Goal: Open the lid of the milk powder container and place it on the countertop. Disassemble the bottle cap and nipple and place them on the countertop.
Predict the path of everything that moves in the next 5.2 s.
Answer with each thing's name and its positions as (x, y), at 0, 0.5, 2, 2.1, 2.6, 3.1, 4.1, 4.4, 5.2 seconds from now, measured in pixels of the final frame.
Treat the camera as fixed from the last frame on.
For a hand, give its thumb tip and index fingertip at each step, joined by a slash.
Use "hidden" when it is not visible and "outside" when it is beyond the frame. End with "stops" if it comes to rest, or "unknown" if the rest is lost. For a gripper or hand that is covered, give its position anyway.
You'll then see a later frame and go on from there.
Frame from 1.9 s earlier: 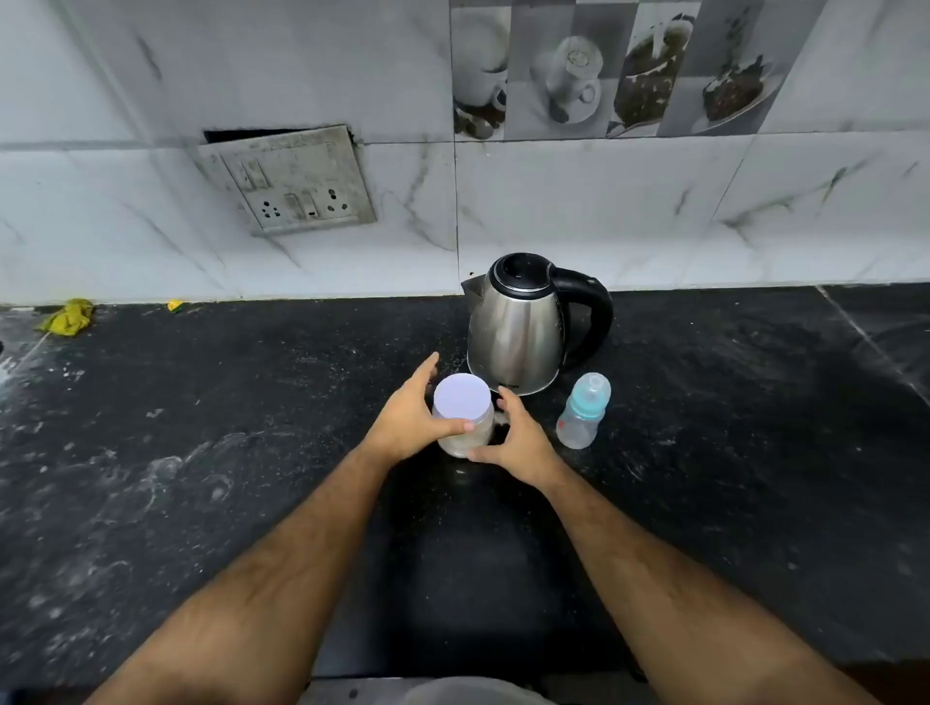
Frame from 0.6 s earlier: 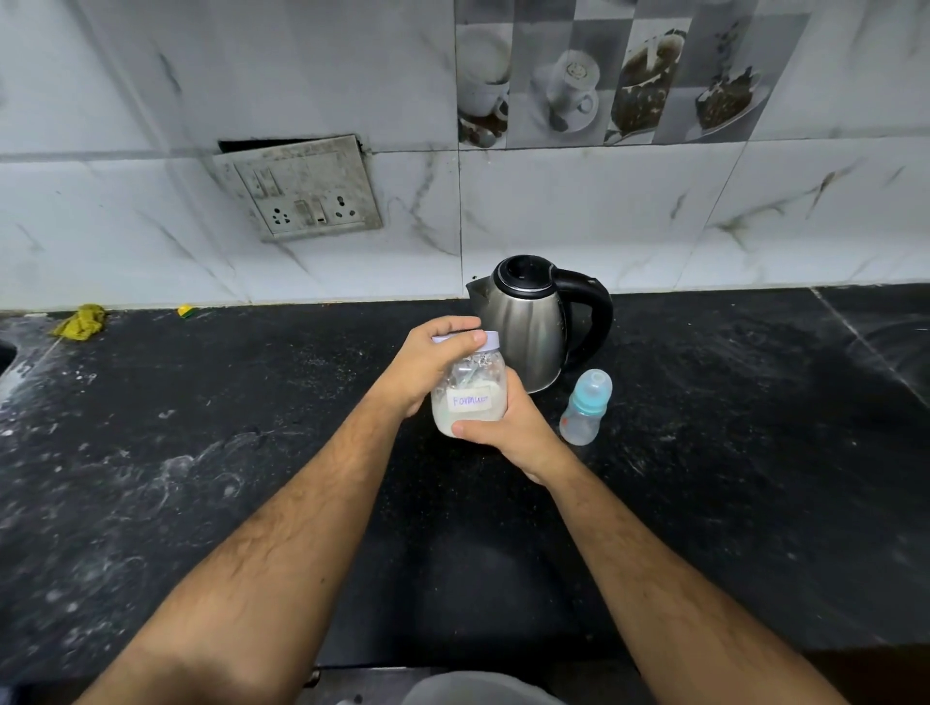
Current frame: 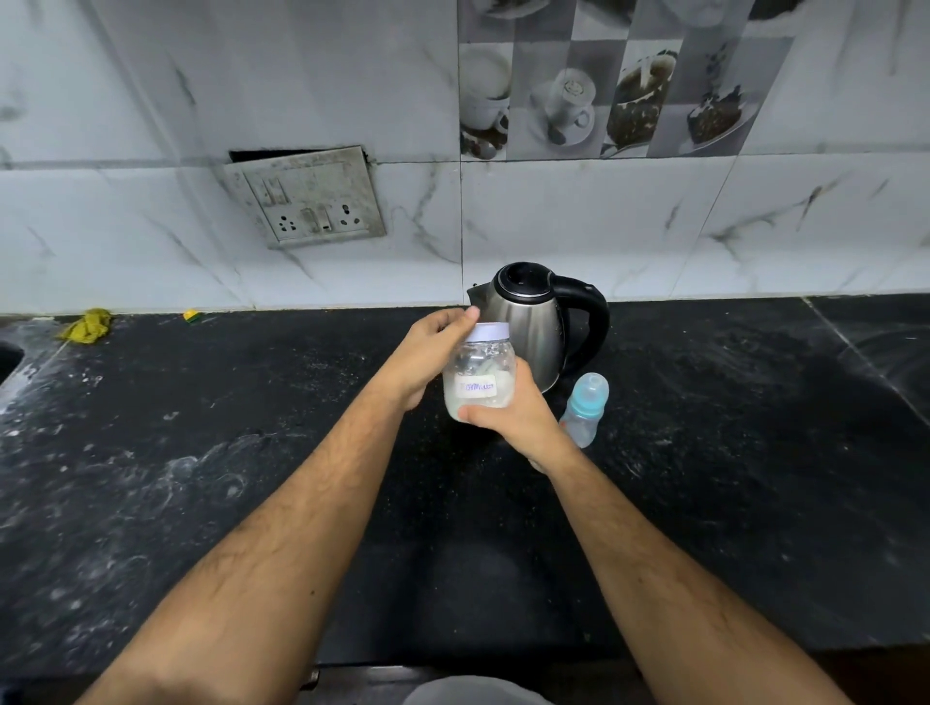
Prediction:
clear milk powder jar: (480, 379) (473, 391) (446, 426) (444, 430) (452, 438) (439, 446) (427, 453) stops
lavender jar lid: (484, 331) (471, 340) (441, 372) (439, 377) (384, 403) (365, 457) (368, 472) (364, 465) (367, 472)
pale green measuring scoop: hidden hidden hidden hidden (456, 421) (446, 434) (433, 442) stops
left hand: (482, 315)/(481, 326) (491, 343)/(475, 309) (458, 377)/(436, 364) (458, 377)/(434, 391) (365, 382)/(402, 411) (335, 441)/(365, 454) (346, 472)/(346, 485) (374, 472)/(381, 486) (570, 427)/(547, 391)
right hand: (458, 418)/(489, 362) (455, 434)/(480, 373) (437, 459)/(459, 400) (438, 463)/(459, 402) (442, 483)/(469, 421) (428, 492)/(458, 432) (411, 496)/(449, 438) (444, 499)/(493, 431) (581, 448)/(610, 410)

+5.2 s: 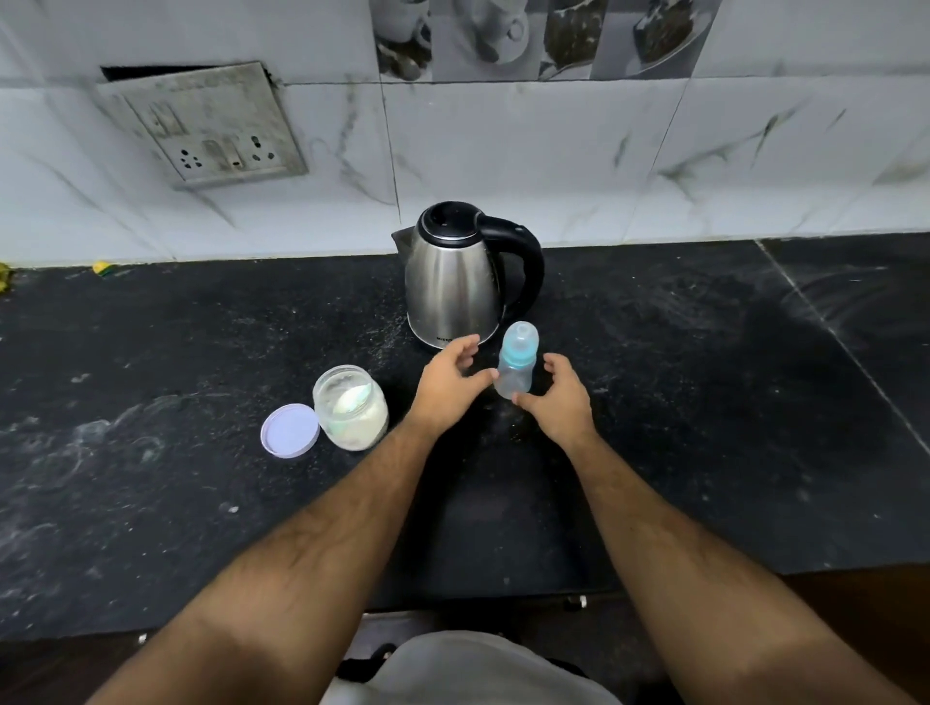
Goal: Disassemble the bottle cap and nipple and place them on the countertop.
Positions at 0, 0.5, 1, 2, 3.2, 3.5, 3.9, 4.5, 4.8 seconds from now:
clear baby bottle body: (514, 379) (509, 393) (517, 406) (601, 429) (495, 437) (479, 431) (469, 408) (465, 424) (457, 426)
clear dome bottle cap: (522, 336) (516, 338) (508, 347) (520, 370) (518, 378) stops
teal ring with nipple: (519, 355) (516, 361) (514, 371) (611, 392) (493, 389) (470, 379) (454, 371) (456, 376) (439, 376)
left hand: (497, 378)/(477, 342) (531, 357)/(515, 329) (515, 351)/(512, 347) (529, 386)/(517, 358) (501, 391)/(507, 377) (475, 379)/(481, 367) (483, 369)/(468, 374) (458, 381)/(468, 370) (476, 371)/(463, 357)
right hand: (513, 399)/(545, 360) (506, 389)/(514, 372) (494, 403)/(510, 382) (583, 421)/(610, 399) (479, 428)/(478, 404) (460, 429)/(463, 418) (447, 419)/(459, 401) (444, 423)/(451, 408) (436, 430)/(446, 411)

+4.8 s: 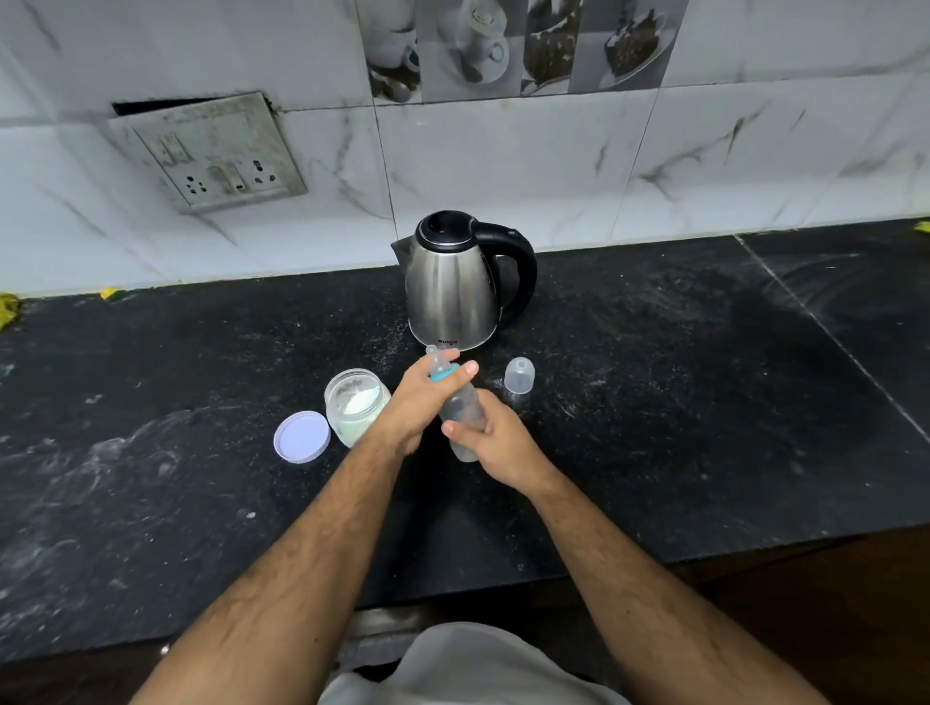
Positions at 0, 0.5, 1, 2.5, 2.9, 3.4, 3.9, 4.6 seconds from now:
clear baby bottle body: (464, 420) (467, 414) (463, 418) (609, 403) (633, 385) (630, 380) (532, 392) (466, 400)
teal ring with nipple: (445, 371) (452, 364) (455, 369) (522, 397) (553, 398) stops
left hand: (479, 364)/(466, 354) (465, 372)/(467, 359) (455, 376)/(470, 366) (535, 422)/(522, 378) (560, 414)/(552, 381) (553, 415)/(547, 376) (484, 433)/(484, 407) (459, 442)/(466, 406)
right hand: (444, 423)/(453, 405) (450, 413)/(457, 398) (450, 417)/(459, 400) (575, 429)/(598, 402) (588, 425)/(611, 395) (585, 425)/(608, 392) (513, 431)/(529, 398) (472, 437)/(477, 397)

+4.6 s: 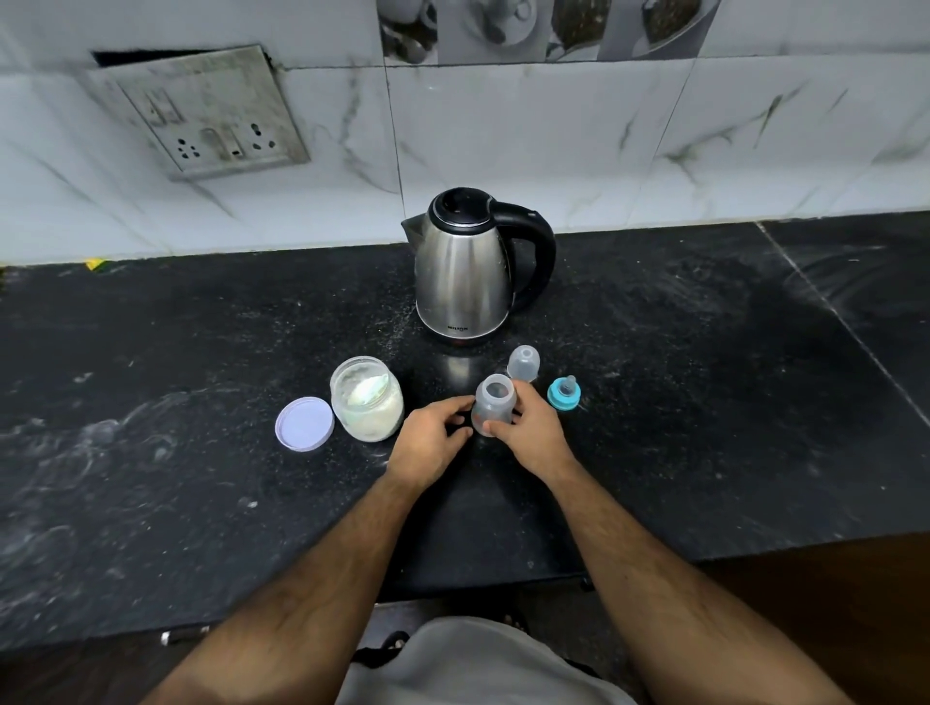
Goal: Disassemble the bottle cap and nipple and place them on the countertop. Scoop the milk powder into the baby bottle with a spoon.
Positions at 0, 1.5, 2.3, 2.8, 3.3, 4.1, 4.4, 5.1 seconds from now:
pale green measuring scoop: (375, 390) (375, 390) hidden hidden hidden hidden (401, 393) (405, 374)
left hand: (469, 434)/(477, 397) (380, 434)/(345, 370) (387, 443)/(372, 370) (386, 444)/(364, 370) (387, 440)/(370, 370) (392, 435)/(386, 372) stops
right hand: (483, 431)/(490, 389) (396, 367)/(389, 370) (380, 393)/(385, 390) unknown

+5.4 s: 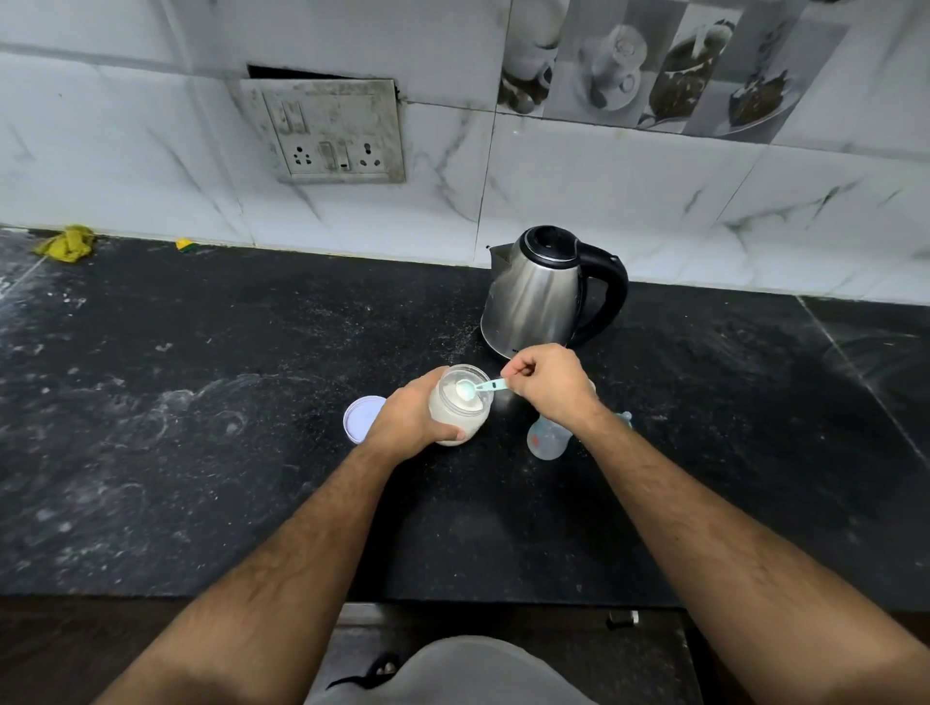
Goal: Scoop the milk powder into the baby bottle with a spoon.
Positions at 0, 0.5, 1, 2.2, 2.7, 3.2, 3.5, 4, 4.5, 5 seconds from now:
pale green measuring scoop: (481, 387) (483, 391) (486, 396) (538, 370) (595, 395) (590, 406) (591, 407) (587, 405) (587, 400) (593, 394)
left hand: (463, 438)/(462, 375) (472, 442)/(483, 382) (466, 438)/(473, 380) (453, 434)/(419, 392) (560, 465)/(535, 411) (567, 446)/(555, 405) (570, 444)/(558, 402) (572, 441)/(562, 400) (573, 439)/(562, 400) (563, 446)/(558, 406)
right hand: (514, 379)/(504, 384) (491, 399)/(477, 402) (515, 392)/(505, 392) (577, 389)/(569, 381) (632, 414)/(627, 408) (626, 416)/(621, 410) (626, 417)/(616, 412) (625, 423)/(613, 414) (627, 422)/(617, 416) (628, 408)/(619, 402)

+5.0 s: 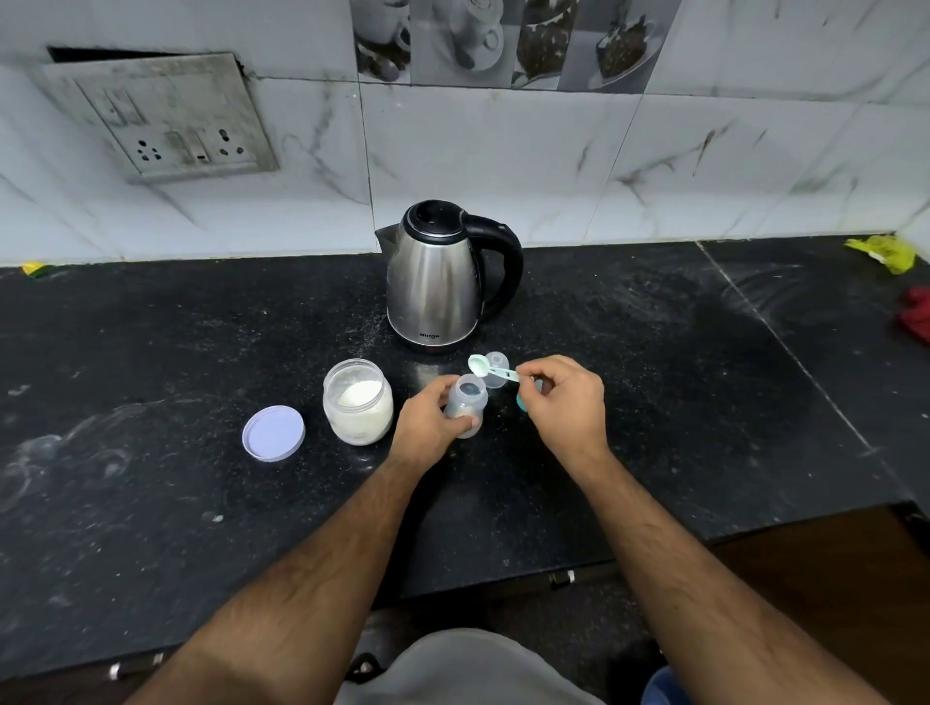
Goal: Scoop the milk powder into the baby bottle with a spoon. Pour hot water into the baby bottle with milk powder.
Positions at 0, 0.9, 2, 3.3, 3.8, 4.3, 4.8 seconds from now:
clear baby bottle body: (465, 406) (450, 423) (450, 423) (466, 402) (452, 391) stops
pale green measuring scoop: (493, 369) (371, 359) (371, 397) stops
left hand: (476, 426)/(467, 386) (350, 424)/(342, 412) (343, 423)/(321, 393) (484, 421)/(465, 382) (472, 404)/(453, 373) stops
right hand: (527, 379)/(517, 374) (410, 359)/(395, 354) (373, 354)/(362, 364) (528, 350)/(526, 350) (501, 303)/(526, 267) (491, 275)/(494, 266) (486, 284)/(496, 276)

